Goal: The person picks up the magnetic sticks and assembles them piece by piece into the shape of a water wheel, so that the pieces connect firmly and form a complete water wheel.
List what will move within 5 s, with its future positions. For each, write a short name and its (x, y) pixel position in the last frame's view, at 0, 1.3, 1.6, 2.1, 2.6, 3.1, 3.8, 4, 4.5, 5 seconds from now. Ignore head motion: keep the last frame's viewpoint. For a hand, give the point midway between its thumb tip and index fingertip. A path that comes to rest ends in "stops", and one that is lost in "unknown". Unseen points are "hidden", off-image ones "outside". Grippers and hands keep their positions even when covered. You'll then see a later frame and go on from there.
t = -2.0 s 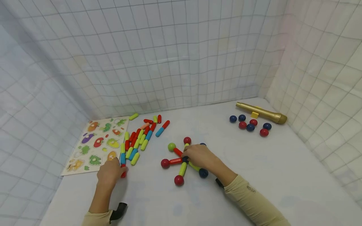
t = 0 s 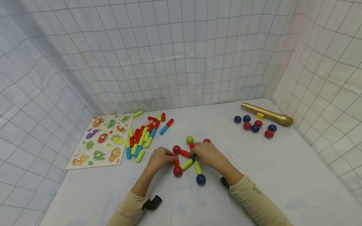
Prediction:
red magnetic stick: (176, 162) (178, 155) (188, 143) (191, 142) (188, 143) (187, 144) (186, 146) (186, 146) (191, 144) hidden
green magnetic stick: (140, 156) (144, 152) (160, 153) (174, 155) (175, 158) (175, 158) (176, 159) (175, 160) (178, 154) (187, 144)
left hand: (171, 158) (139, 156) (154, 151) (167, 152) (169, 155) (169, 156) (167, 154) (154, 144) (146, 138) (147, 139)

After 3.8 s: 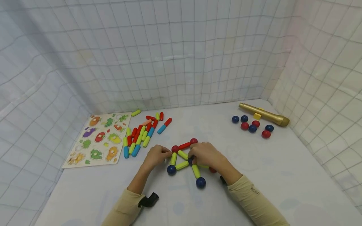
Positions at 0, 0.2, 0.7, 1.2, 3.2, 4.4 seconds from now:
green magnetic stick: (174, 159) (173, 159) (176, 153) (185, 143) (186, 145) hidden
green magnetic stick: (147, 142) (147, 141) (148, 139) hidden (174, 157) (185, 144)
blue magnetic stick: (136, 151) (136, 151) (136, 151) (136, 151) (136, 151) (155, 154)
left hand: (165, 153) (152, 143) (144, 138) (145, 138) (158, 147) (150, 151)

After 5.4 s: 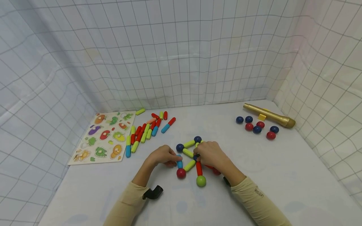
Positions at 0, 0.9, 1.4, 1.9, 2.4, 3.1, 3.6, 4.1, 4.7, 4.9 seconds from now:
green magnetic stick: (189, 144) (188, 145) (189, 145) (202, 141) stops
blue magnetic stick: (180, 163) (178, 159) (178, 158) (186, 145) stops
green magnetic stick: (135, 147) (135, 147) hidden hidden hidden (163, 152) (180, 161) (182, 164) (180, 161) (180, 160)
left hand: (173, 161) (155, 149) (131, 142) (130, 145) (133, 143) (157, 148) (174, 157) (175, 161) (162, 153) unknown

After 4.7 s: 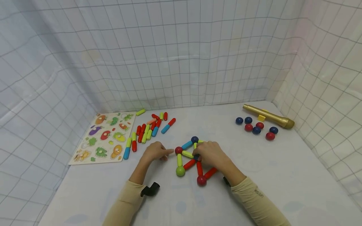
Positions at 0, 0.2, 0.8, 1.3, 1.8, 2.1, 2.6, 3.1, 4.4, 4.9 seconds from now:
magnetic stick-and-ball wheel: (197, 158) (197, 158) (199, 158) (199, 157) (199, 158) (199, 158) (199, 158) (198, 158) (190, 155) (191, 155)
red magnetic stick: (210, 174) (210, 174) (208, 175) (197, 176) (192, 175) (192, 175) (192, 175) stops
green magnetic stick: hidden hidden hidden (214, 171) (211, 174) (212, 174) (212, 174) (211, 173) (207, 166) (207, 166)
green magnetic stick: (202, 142) (203, 143) hidden hidden hidden hidden hidden hidden (205, 148) (206, 149)
blue magnetic stick: (187, 145) (187, 145) (193, 143) (202, 141) (204, 141) (203, 141) (203, 141) (202, 141) (191, 140) (192, 141)
green magnetic stick: (180, 161) (180, 160) (182, 154) (186, 146) (189, 145) (189, 145) (189, 145) (189, 145) (176, 146) (176, 147)
red magnetic stick: (135, 146) (137, 146) (143, 146) (149, 145) (177, 157) (180, 160) (182, 161) (179, 161) (173, 164) (176, 166)
right hand: (191, 159) (191, 160) (192, 157) (192, 156) (192, 157) (192, 157) (192, 157) (192, 158) (203, 158) (204, 157)

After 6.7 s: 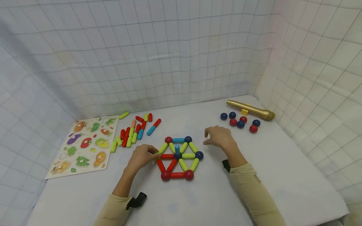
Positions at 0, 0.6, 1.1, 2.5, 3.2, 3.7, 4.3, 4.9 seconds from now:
red magnetic stick: (178, 175) (184, 175) stops
red magnetic stick: (161, 166) (165, 168) (165, 169) (167, 172) stops
red magnetic ball: (253, 129) (252, 126) (235, 120) (180, 145) stops
green magnetic stick: (134, 137) (134, 137) (134, 137) hidden (149, 134) (174, 134) stops
left hand: (155, 154) (157, 157) (155, 159) (132, 136) (144, 132) (167, 131) (127, 136) (124, 141)

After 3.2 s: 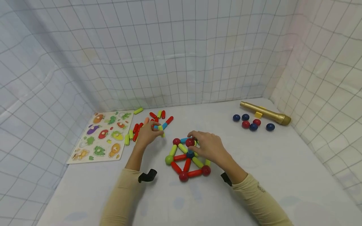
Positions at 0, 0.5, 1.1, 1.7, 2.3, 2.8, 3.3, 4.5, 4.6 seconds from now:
green magnetic stick: (161, 131) (186, 131) (184, 132) (184, 132) (184, 132) (184, 132) (184, 132) (184, 135) (184, 135)
green magnetic stick: (141, 137) (141, 137) hidden hidden hidden (176, 133) (177, 135) (176, 139) (175, 140)
left hand: (156, 128) (179, 128) (141, 130) (137, 135) (136, 139) (171, 134) (172, 135) (169, 143) (170, 143)
right hand: (183, 143) (185, 145) (184, 144) (184, 144) (184, 145) (184, 145) (185, 145) (246, 125) (244, 125)

